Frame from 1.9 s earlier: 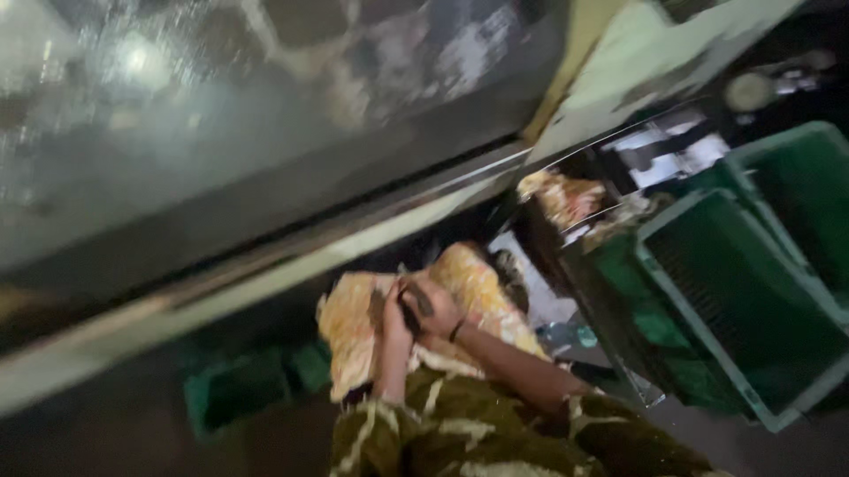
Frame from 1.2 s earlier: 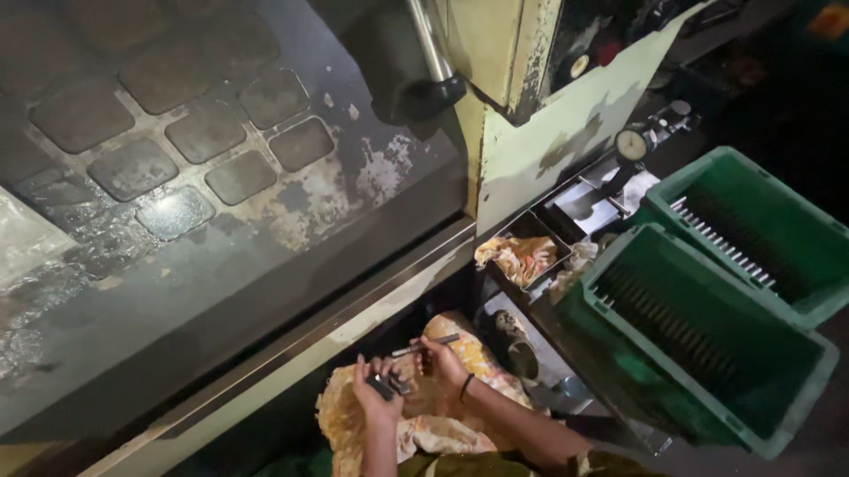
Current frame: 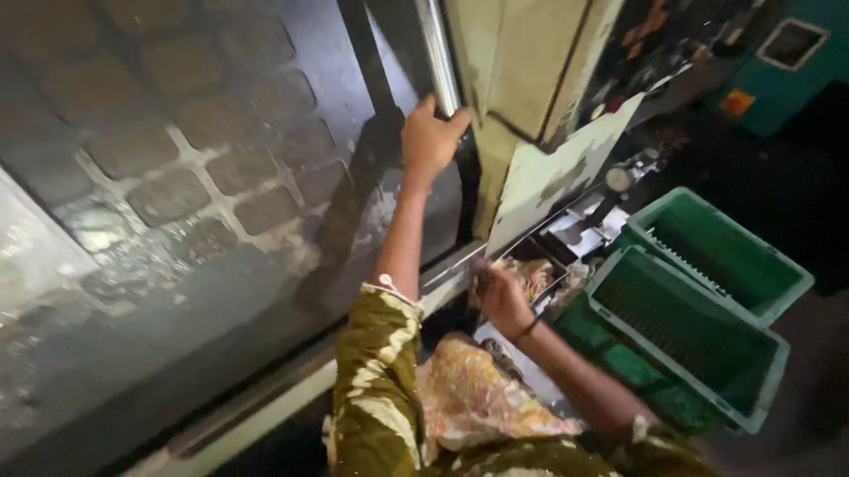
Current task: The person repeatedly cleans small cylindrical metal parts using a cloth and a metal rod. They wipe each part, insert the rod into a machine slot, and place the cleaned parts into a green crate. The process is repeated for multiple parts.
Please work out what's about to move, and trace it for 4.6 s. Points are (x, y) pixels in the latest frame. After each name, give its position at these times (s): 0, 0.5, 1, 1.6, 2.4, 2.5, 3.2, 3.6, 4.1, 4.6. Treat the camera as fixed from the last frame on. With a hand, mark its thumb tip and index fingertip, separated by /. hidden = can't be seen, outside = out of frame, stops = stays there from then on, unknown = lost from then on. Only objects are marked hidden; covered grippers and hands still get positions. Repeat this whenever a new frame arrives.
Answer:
gray sliding machine door with steel handle: (241, 175) outside outside outside outside outside outside outside outside outside
cylindrical metal rod: (478, 281) (353, 236) (241, 235) (187, 219) (212, 221) (238, 209) (196, 214) (183, 220) stops
cylindrical metal rod: hidden hidden (152, 218) (169, 223) (190, 216) (212, 205) (189, 216) (184, 226) stops
left hand: (467, 113)/(448, 107) (253, 216)/(243, 208) outside outside outside outside outside outside outside outside
right hand: (489, 264)/(478, 263) (352, 234)/(335, 236) (228, 236)/(222, 241) (172, 211)/(170, 218) (197, 202)/(195, 218) (216, 190)/(216, 205) (198, 198)/(181, 221) (173, 205)/(201, 192) (182, 238)/(189, 222) (190, 245)/(194, 218)

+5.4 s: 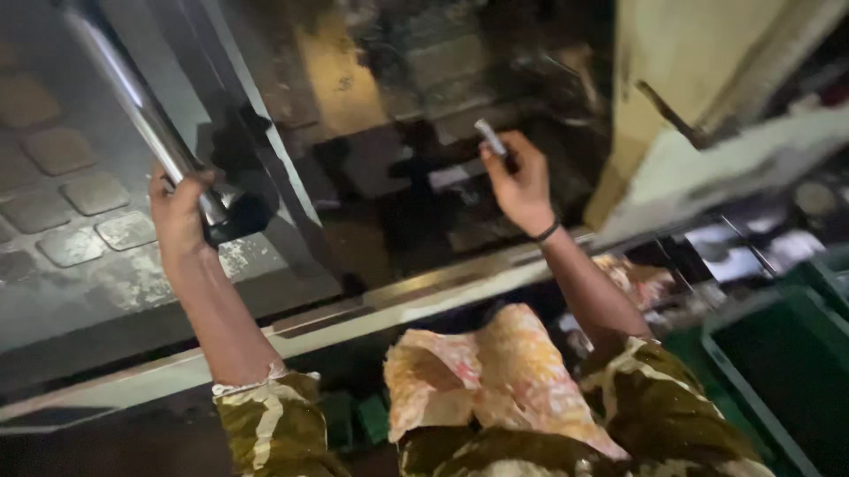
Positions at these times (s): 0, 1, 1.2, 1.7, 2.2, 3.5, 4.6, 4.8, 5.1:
gray sliding machine door with steel handle: (98, 199) (366, 113) (390, 83) (359, 261) stops
small flat metal gauge: hidden hidden hidden (469, 303) (466, 373) (468, 365) (466, 373) (470, 381) (470, 382)
cylindrical metal rod: (495, 143) (724, 175) (727, 182) (537, 301) (489, 345) (476, 342) (464, 349) (455, 353) (452, 355)
left hand: (205, 174)/(188, 150) (653, 19)/(607, 24) outside (445, 276)/(466, 279) (444, 350)/(454, 355) (447, 347)/(441, 348) (450, 347)/(462, 357) stops
right hand: (486, 148)/(486, 144) (713, 188)/(797, 117) (707, 182)/(760, 145) (529, 291)/(525, 295) (480, 342)/(484, 355) (469, 352)/(472, 348) (466, 356)/(467, 347) (461, 357)/(458, 349) (463, 361)/(456, 350)

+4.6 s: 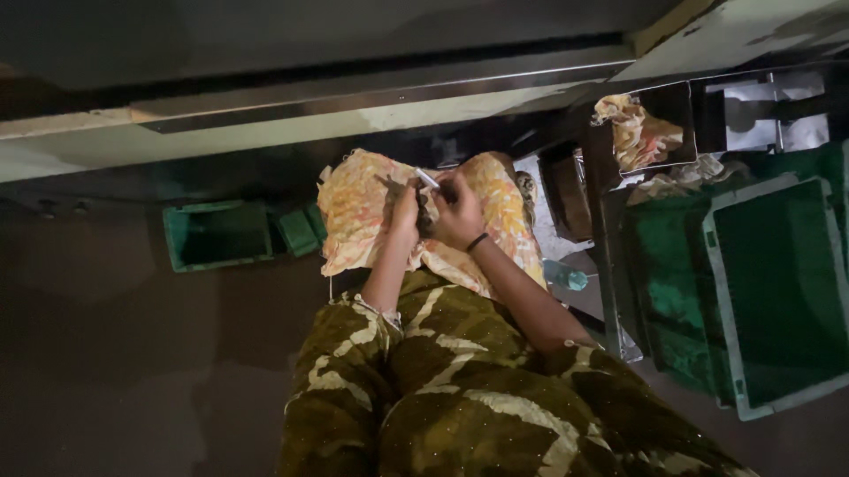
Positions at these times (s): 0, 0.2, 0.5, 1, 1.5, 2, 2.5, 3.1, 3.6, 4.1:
left hand: (414, 177)/(425, 191) (416, 181)/(424, 195) (414, 181)/(422, 193) (419, 177)/(424, 190) (418, 178)/(423, 189) (421, 180)/(428, 181) (420, 176)/(429, 180) (420, 176)/(425, 179) (420, 179)/(425, 173) (415, 175)/(425, 183)
right hand: (434, 193)/(439, 184) (433, 194)/(433, 185) (435, 199)/(431, 186) (435, 197)/(440, 183) (435, 194)/(434, 183) (434, 193)/(433, 187) (433, 192)/(431, 192) (433, 190)/(432, 185) (430, 204)/(432, 202) (431, 197)/(432, 190)

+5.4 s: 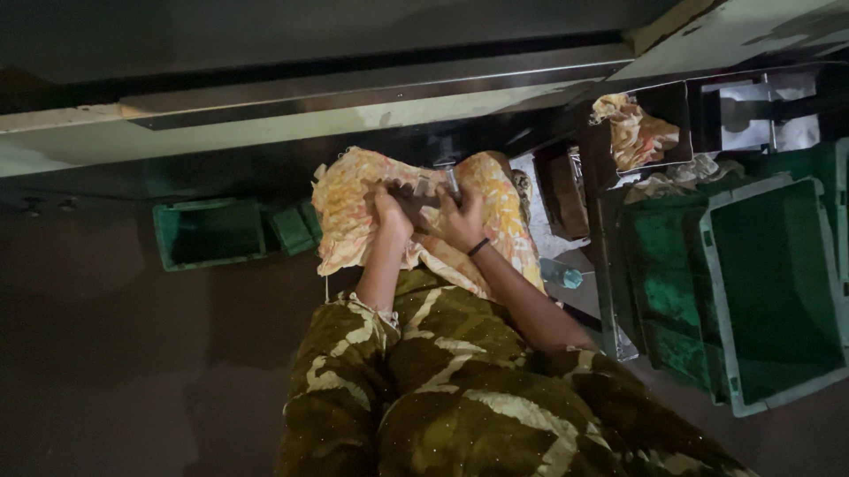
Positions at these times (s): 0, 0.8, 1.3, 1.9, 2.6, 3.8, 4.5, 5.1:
cylindrical metal rod: (452, 186) (433, 185) (419, 198) (424, 191) (421, 191) (433, 192) stops
left hand: (384, 177)/(399, 177) (404, 175)/(413, 178) (414, 172)/(417, 183) (415, 169)/(432, 167) (420, 172)/(430, 169) (419, 172)/(427, 172) (401, 165)/(411, 164) (404, 165)/(414, 166)
right hand: (442, 192)/(443, 192) (426, 192)/(431, 188) (425, 205)/(429, 192) (435, 198)/(433, 186) (430, 195)/(429, 188) (428, 197)/(436, 191) (418, 200)/(435, 196) (426, 196)/(436, 192)

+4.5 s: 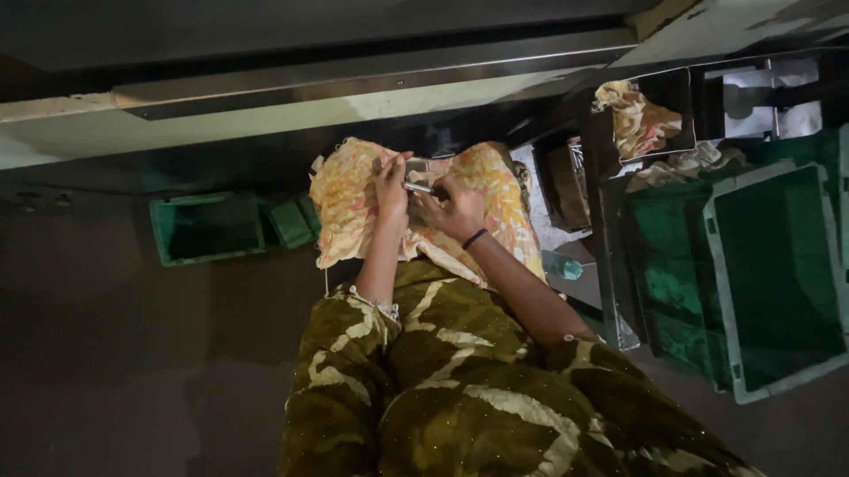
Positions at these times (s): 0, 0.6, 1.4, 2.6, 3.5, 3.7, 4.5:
small flat metal gauge: (409, 183) (411, 186) (409, 185) (470, 186) (650, 249) (642, 251) (629, 244)
cylindrical metal rod: (424, 189) (429, 187) (427, 187) (525, 192) (772, 265) (696, 240) hidden
left hand: (400, 158)/(410, 157) (403, 158)/(413, 159) (402, 160)/(412, 160) (463, 148)/(471, 164) (669, 214)/(678, 224) (661, 216)/(669, 230) (650, 211)/(655, 225)
right hand: (418, 194)/(435, 190) (425, 190)/(436, 186) (422, 193)/(436, 187) (530, 197)/(525, 186) (778, 263)/(780, 260) (701, 239)/(697, 239) (729, 224)/(751, 219)

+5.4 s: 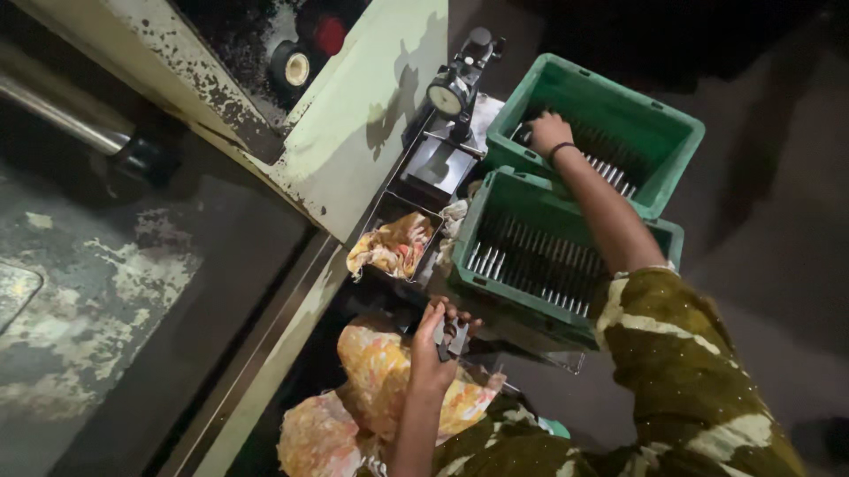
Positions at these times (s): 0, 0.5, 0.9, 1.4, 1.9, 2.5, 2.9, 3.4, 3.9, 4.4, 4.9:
small flat metal gauge: (450, 337) (442, 341) (423, 364) (350, 423) (321, 435) (337, 427) (346, 422) (351, 418) stops
cylindrical metal rod: hidden (535, 122) (551, 132) (627, 111) (346, 332) (328, 400) (333, 393) stops
left hand: (439, 305)/(444, 303) (430, 310)/(435, 308) (407, 333)/(413, 331) (319, 397)/(332, 396) (279, 436)/(301, 420) (305, 419)/(312, 414) (320, 412)/(317, 404) (329, 406)/(330, 396) stops
right hand: (530, 142)/(522, 123) (534, 132)/(530, 116) (545, 131)/(542, 120) (588, 109)/(594, 110) (339, 338)/(331, 332) (319, 401)/(325, 411) (328, 396)/(336, 408) (333, 392)/(340, 404) (332, 389)/(342, 399) (335, 390)/(345, 400) (327, 395)/(339, 404)

